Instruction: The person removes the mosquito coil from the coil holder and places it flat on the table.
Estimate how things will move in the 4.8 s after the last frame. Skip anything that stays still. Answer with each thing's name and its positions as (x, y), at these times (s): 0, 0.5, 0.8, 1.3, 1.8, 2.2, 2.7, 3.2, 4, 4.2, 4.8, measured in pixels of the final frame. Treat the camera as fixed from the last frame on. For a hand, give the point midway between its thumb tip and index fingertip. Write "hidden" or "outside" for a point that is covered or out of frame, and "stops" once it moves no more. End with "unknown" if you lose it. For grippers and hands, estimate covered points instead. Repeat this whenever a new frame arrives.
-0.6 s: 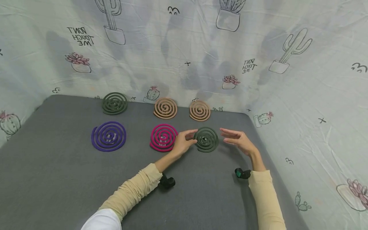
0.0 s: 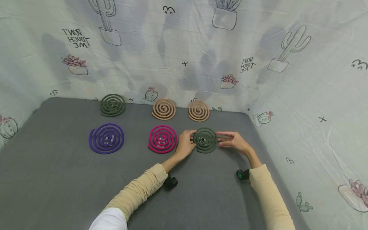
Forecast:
left hand: (194, 138) (194, 138) (195, 138) (195, 138) (195, 137) (195, 137) (196, 136) (196, 136) (197, 141) (197, 142) (198, 147)
right hand: (217, 139) (215, 139) (214, 139) (214, 139) (214, 139) (214, 139) (215, 139) (216, 139) (217, 143) (217, 144) (218, 148)

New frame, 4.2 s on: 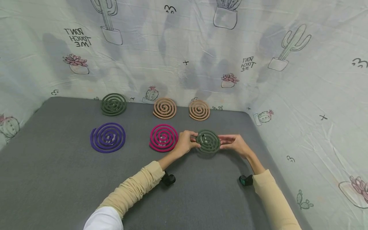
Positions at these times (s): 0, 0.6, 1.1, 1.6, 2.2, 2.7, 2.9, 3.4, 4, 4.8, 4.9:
dark green mosquito coil: (208, 141) (209, 145) (211, 149) (211, 152) (211, 156) stops
left hand: (198, 141) (199, 145) (200, 149) (200, 152) (200, 154) (199, 155) stops
right hand: (218, 143) (219, 147) (220, 150) (221, 153) (220, 155) (219, 156) stops

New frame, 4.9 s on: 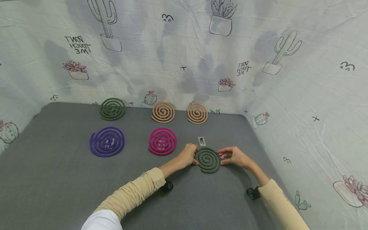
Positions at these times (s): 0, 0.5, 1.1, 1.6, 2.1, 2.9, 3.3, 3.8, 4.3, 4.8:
left hand: (197, 159) (196, 153) (179, 143) (161, 136) (148, 134) (148, 138) stops
right hand: (217, 160) (216, 154) (195, 147) (181, 142) (176, 142) (173, 144) stops

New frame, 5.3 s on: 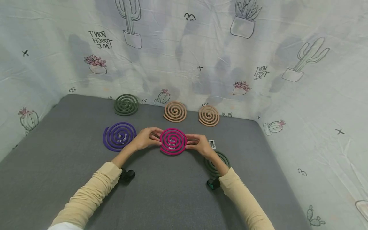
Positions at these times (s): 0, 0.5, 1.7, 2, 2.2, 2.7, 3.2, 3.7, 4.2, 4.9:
pink mosquito coil: (173, 141) (173, 142) (173, 140) (174, 141) (173, 140) (173, 140) (174, 139) (175, 141) (175, 145) (175, 152)
left hand: (160, 138) (160, 139) (160, 138) (160, 138) (161, 138) (160, 137) (161, 138) (162, 140) (162, 145) (161, 152)
right hand: (183, 143) (183, 143) (183, 143) (183, 143) (183, 143) (183, 142) (184, 142) (186, 143) (186, 147) (186, 152)

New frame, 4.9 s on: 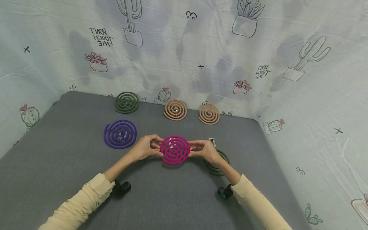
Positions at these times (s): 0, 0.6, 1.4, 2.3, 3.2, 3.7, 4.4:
pink mosquito coil: (175, 150) (174, 154) (174, 160) stops
left hand: (161, 151) (161, 154) (160, 160) stops
right hand: (186, 151) (186, 154) (185, 160) stops

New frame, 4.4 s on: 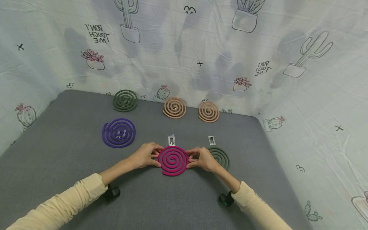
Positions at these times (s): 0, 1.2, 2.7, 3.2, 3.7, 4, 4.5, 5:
left hand: (160, 160) (160, 160) (157, 156) (146, 151) (131, 144) (126, 143) (114, 139) (98, 135)
right hand: (184, 162) (183, 162) (188, 157) (184, 150) (170, 147) (162, 145) (148, 140) (135, 136)

